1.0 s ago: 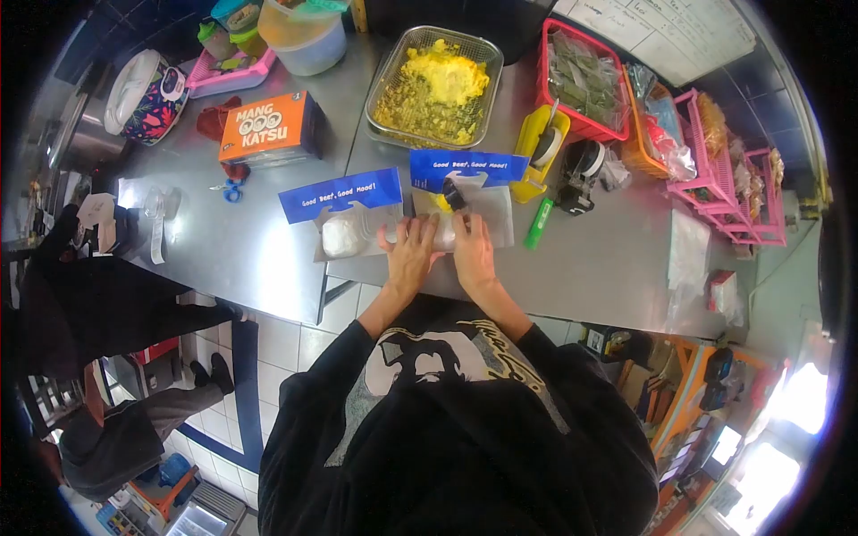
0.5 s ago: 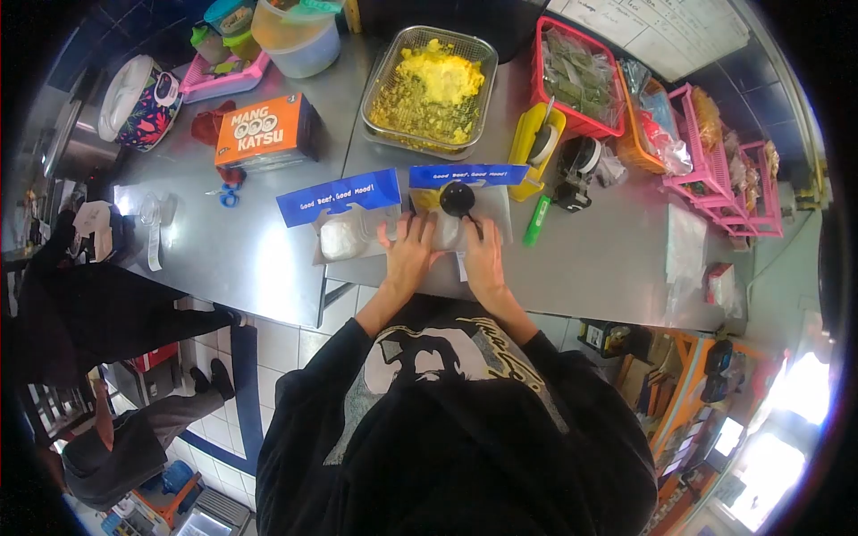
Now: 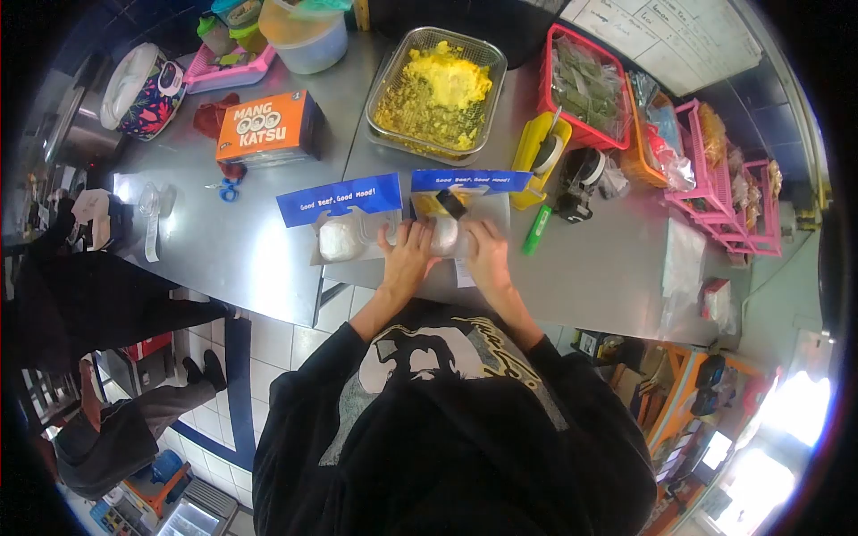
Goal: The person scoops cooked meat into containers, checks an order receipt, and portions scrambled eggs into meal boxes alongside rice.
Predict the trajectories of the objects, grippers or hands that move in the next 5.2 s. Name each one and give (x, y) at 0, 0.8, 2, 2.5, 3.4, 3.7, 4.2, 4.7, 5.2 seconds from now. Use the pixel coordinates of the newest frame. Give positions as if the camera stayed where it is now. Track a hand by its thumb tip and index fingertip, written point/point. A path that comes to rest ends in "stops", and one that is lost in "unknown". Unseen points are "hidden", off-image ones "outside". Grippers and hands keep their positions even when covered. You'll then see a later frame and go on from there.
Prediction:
black serving spoon: (454, 206) (483, 68) (457, 131) (463, 71) (475, 130) (477, 84) (465, 127) (454, 82) (455, 131)
left hand: (437, 259)/(431, 220) (443, 119)/(444, 132) (424, 114)/(431, 124) (422, 120)/(435, 146) (421, 122)/(441, 149) (423, 124)/(440, 152) (422, 119)/(447, 152) (420, 126)/(441, 152) (426, 117)/(452, 148)
right hand: (472, 237)/(464, 225) (496, 83)/(491, 74) (482, 135)/(471, 132) (483, 91)/(476, 85) (490, 128)/(480, 124) (493, 102)/(483, 94) (489, 133)/(478, 128) (475, 96)/(465, 90) (484, 143)/(472, 135)

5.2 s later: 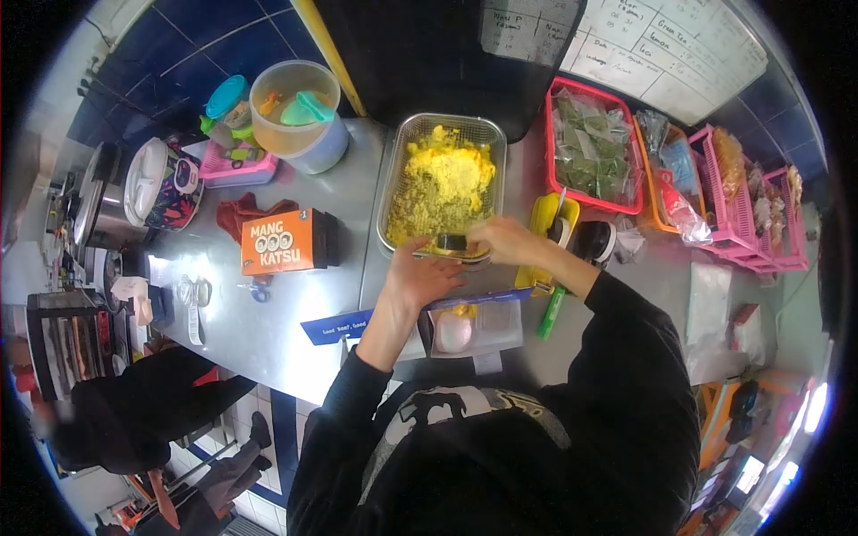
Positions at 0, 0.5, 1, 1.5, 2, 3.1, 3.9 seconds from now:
black serving spoon: (457, 243) (467, 209) (424, 356) (365, 335) (353, 329) (362, 337) (452, 228)
meal box with blue lid: (351, 331) (351, 331) (366, 341) (366, 335) (356, 333) (357, 330) (359, 326)
left hand: (425, 238)/(456, 259) (383, 303)/(396, 279) (368, 354)/(353, 337) (342, 353)/(337, 344) (338, 360)/(327, 335) (338, 357)/(326, 331) (344, 352)/(327, 333)
right hand: (487, 250)/(474, 244) (491, 208)/(481, 206) (455, 364)/(444, 345) (386, 342)/(380, 332) (372, 354)/(362, 342) (385, 354)/(374, 346) (480, 248)/(477, 227)

